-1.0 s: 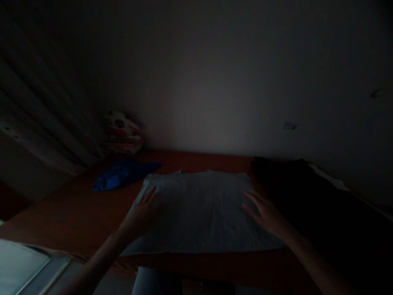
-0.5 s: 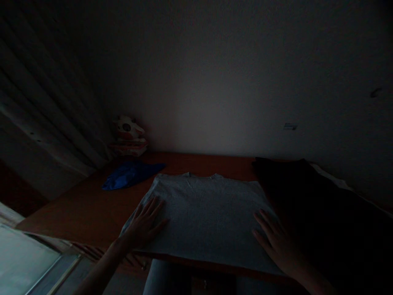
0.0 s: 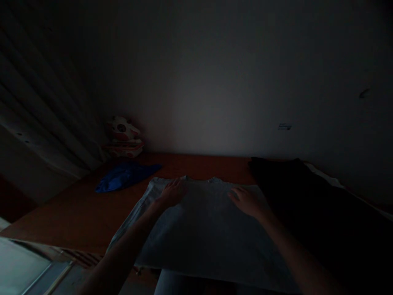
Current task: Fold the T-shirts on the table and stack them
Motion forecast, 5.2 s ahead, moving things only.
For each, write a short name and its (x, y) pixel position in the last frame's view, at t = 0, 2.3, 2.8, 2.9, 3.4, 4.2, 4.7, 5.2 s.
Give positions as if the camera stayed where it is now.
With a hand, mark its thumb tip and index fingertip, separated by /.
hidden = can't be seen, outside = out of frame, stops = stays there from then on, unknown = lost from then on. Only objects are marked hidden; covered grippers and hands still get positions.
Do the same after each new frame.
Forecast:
light grey T-shirt: (206, 229) (214, 220) (346, 203) (353, 201) (305, 204) stops
blue printed T-shirt: (124, 176) (124, 176) (124, 176) (124, 176) (124, 176) (124, 176) (124, 176) (176, 178)
left hand: (186, 189)/(185, 180) (177, 187)/(177, 186) unknown
right hand: (230, 193)/(228, 191) (258, 202)/(261, 203) (392, 206)/outside outside (360, 239)/(362, 230) (233, 187)/(234, 191) (232, 185)/(234, 190) (229, 186)/(232, 187)

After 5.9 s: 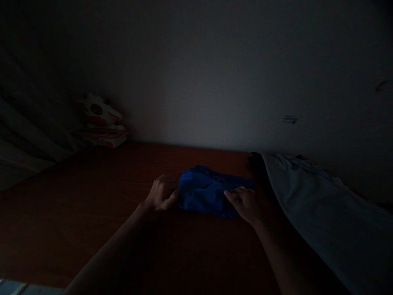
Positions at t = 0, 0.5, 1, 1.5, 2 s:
blue printed T-shirt: (212, 191) (211, 199) (208, 204) (206, 215) (206, 209)
left hand: (181, 191)/(176, 198) (186, 185)/(188, 184) (171, 173)/(167, 169) (190, 193)/(192, 193) (163, 165)/(162, 167)
right hand: (224, 194)/(229, 204) (225, 192)/(223, 188) (231, 190)/(233, 190) (228, 196)/(221, 191) unknown

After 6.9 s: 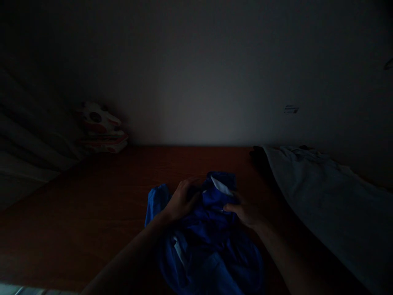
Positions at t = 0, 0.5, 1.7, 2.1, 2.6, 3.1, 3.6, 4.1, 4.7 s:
blue printed T-shirt: (206, 236) (205, 229) (199, 230) (203, 223) (201, 196) (200, 198) (202, 210) (208, 241) (200, 230)
left hand: (199, 194)/(201, 181) (176, 187)/(176, 185) (166, 152)/(163, 147) (181, 220)/(181, 199) (185, 184)/(180, 179) (148, 207)/(152, 196) (111, 243)/(117, 237) (108, 249)/(116, 246) (138, 224)/(144, 210)
right hand: (224, 206)/(218, 198) (269, 178)/(257, 168) (239, 169)/(243, 153) (226, 218)/(233, 201) (227, 176)/(226, 171) (244, 249)/(239, 237) (308, 250)/(292, 235) outside/(297, 275) (259, 229)/(255, 216)

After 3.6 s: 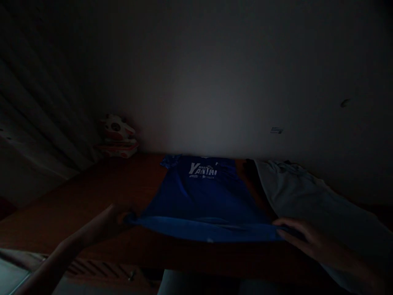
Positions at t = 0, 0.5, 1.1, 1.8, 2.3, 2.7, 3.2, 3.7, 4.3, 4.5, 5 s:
blue printed T-shirt: (204, 201) (208, 224) (201, 220) (194, 217) (194, 215) (194, 217) (193, 217) (195, 212) stops
left hand: (138, 221)/(140, 219) (136, 224)/(138, 226) (151, 214)/(155, 204) (147, 178)/(143, 177) (166, 181)/(168, 176) (173, 199)/(173, 197) (183, 178)/(185, 173) (185, 181)/(183, 173) (194, 187)/(193, 180) (195, 186)/(191, 178) (194, 185)/(190, 178)
right hand: (276, 228)/(269, 224) (281, 260)/(271, 252) (247, 221)/(245, 213) (249, 182)/(250, 175) (219, 188)/(218, 184) (187, 194)/(189, 189) (189, 193)/(186, 191) (197, 186)/(195, 182) (201, 184)/(201, 180) (234, 180)/(240, 181) (251, 181)/(248, 184)

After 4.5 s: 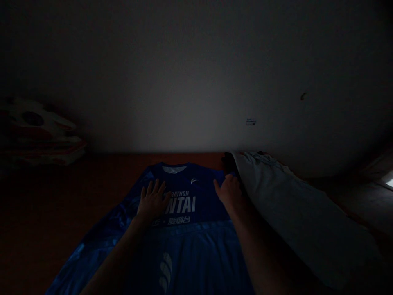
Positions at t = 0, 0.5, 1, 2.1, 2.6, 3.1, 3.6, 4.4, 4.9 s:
blue printed T-shirt: (171, 229) (170, 230) (169, 233) (166, 233) (168, 236) (169, 242) (171, 244) (178, 244) (179, 215)
left hand: (169, 194)/(165, 184) (169, 194)/(163, 184) (172, 192)/(172, 184) (208, 190)/(210, 182) (187, 192)/(190, 186) (99, 247)/(101, 239) (87, 234)/(89, 231) (99, 198)/(99, 196) (125, 168)/(120, 162)
right hand: (215, 181)/(221, 180) (232, 180)/(229, 182) (209, 205)/(206, 200) (210, 196)/(212, 204) (205, 197)/(210, 205) (238, 228)/(238, 225) (240, 220)/(245, 223) (243, 190)/(242, 187) (221, 167)/(223, 164)

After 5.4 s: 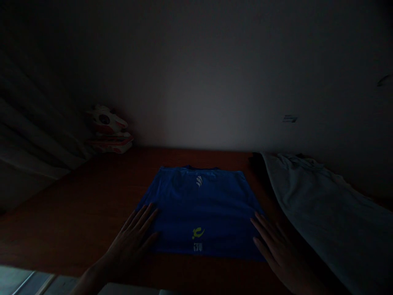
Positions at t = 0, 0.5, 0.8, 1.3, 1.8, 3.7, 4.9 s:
blue printed T-shirt: (199, 211) (201, 219) (201, 219) (201, 219) (202, 208) (347, 225) (347, 225)
left hand: (155, 234)/(159, 211) (186, 200)/(185, 185) (192, 183)/(191, 174) (180, 175)/(183, 170) (184, 176)/(184, 174) (277, 186)/(285, 180) (177, 199)/(178, 188)
right hand: (255, 244)/(249, 221) (227, 202)/(227, 192) (220, 187)/(223, 177) (221, 184)/(225, 176) (225, 181)/(224, 176) unknown

